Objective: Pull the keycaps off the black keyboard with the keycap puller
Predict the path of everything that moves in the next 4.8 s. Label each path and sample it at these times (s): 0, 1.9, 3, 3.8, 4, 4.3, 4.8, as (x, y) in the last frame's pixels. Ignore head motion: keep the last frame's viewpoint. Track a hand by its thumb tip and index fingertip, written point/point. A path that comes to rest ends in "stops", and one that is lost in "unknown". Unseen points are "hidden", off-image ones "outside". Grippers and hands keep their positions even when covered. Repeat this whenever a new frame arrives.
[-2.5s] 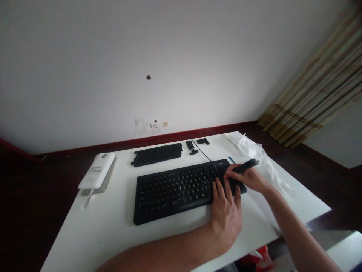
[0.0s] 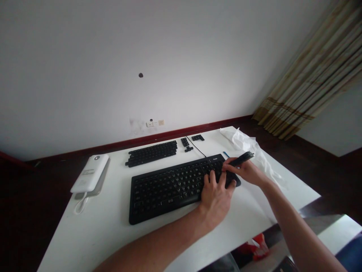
black keycap puller: hidden (239, 159) (259, 149) (213, 150) (203, 151) (218, 158) (224, 160)
black keycap: hidden hidden hidden hidden (215, 164) (209, 150) (204, 147)
left hand: (229, 191)/(234, 180) (230, 192)/(236, 180) (232, 183)/(235, 159) unknown

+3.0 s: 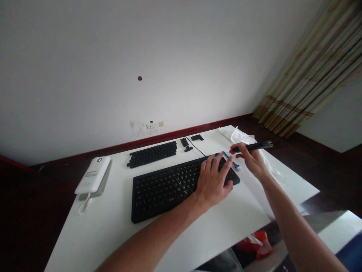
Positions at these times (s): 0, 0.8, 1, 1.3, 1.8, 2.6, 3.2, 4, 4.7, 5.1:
black keycap puller: (256, 147) (212, 149) (202, 150) (216, 156) (222, 158) (223, 157) (224, 157) (223, 158) (215, 154) (204, 150)
black keycap: hidden hidden (214, 162) (208, 149) (203, 146) (197, 144) (196, 143) (197, 141) (194, 141) (194, 141)
right hand: (238, 144)/(231, 150) (216, 172)/(214, 171) (215, 163)/(213, 165) (208, 148)/(209, 149) (206, 148)/(207, 148) (200, 144)/(199, 145) (200, 145)/(198, 146) (201, 143)/(197, 143) (204, 140)/(202, 142) (218, 172)/(214, 168)

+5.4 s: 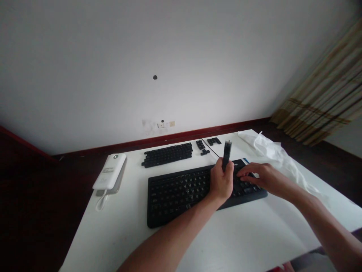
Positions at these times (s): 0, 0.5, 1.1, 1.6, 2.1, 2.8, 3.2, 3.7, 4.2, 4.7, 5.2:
black keycap puller: (227, 155) (249, 165) (255, 169) (256, 170) stops
black keycap: (239, 177) (219, 150) (218, 148) (218, 147) (219, 147) (216, 145) (216, 144) stops
left hand: (231, 161)/(232, 168) (248, 173)/(244, 178) (252, 177)/(248, 180) stops
right hand: (240, 177)/(238, 177) (219, 147)/(219, 149) (222, 149)/(224, 148) (219, 149)/(220, 150) (222, 151)/(221, 154) (221, 150)/(217, 149) stops

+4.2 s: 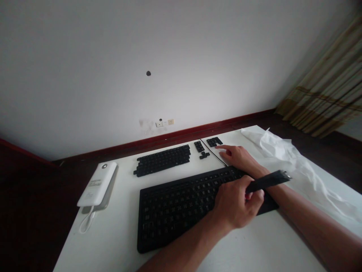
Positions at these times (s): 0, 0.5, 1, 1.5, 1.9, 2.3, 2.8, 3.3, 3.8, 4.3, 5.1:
black keycap puller: (268, 181) (267, 181) (268, 181) (267, 181) (268, 182) (245, 169) (237, 166) (247, 172) (251, 171) (253, 172) (254, 173)
black keycap: hidden hidden hidden hidden hidden hidden (254, 185) (232, 153) (222, 149) stops
left hand: (263, 191)/(258, 193) (263, 191)/(257, 194) (263, 191)/(258, 193) (263, 192)/(258, 193) (263, 191)/(257, 194) (247, 178)/(248, 184) (244, 174)/(243, 181) (250, 180)/(249, 186) (251, 182)/(250, 188) stops
right hand: (222, 152)/(216, 148) (222, 152)/(217, 148) (223, 152)/(217, 148) (222, 152)/(216, 148) (223, 152)/(216, 148) (228, 149)/(225, 149) (257, 188)/(251, 182) (234, 155)/(231, 153) (225, 151)/(222, 148) (225, 152)/(223, 154) (226, 150)/(223, 152)

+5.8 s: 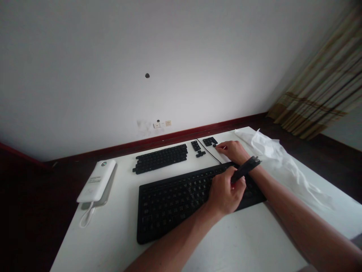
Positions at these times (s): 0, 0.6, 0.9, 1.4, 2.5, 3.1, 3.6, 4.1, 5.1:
black keycap puller: (245, 168) (246, 168) (246, 168) (247, 168) (247, 169) (237, 154) (231, 143) (232, 146) (231, 151)
right hand: (218, 148)/(216, 149) (218, 147)/(216, 148) (218, 147)/(215, 148) (218, 147)/(214, 147) (217, 146)/(214, 147) (220, 145)/(217, 147) (230, 151)/(224, 149) (233, 150)/(227, 148) (233, 157)/(224, 153)

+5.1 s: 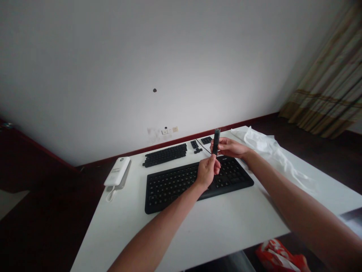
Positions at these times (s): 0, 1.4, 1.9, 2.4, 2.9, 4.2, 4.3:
black keycap puller: (216, 143) (214, 141) (212, 140) (224, 134) (245, 150) (240, 158) (240, 161)
left hand: (214, 153)/(219, 168) (210, 151)/(216, 159) (215, 152)/(218, 160) (244, 192)/(232, 177) (243, 192)/(231, 175) (237, 190)/(233, 182) (235, 190)/(232, 181)
right hand: (218, 148)/(212, 146) (216, 147)/(211, 144) (213, 146)/(208, 143) (221, 135)/(217, 132) (239, 154)/(235, 150) (230, 170)/(230, 169) (230, 172)/(229, 171)

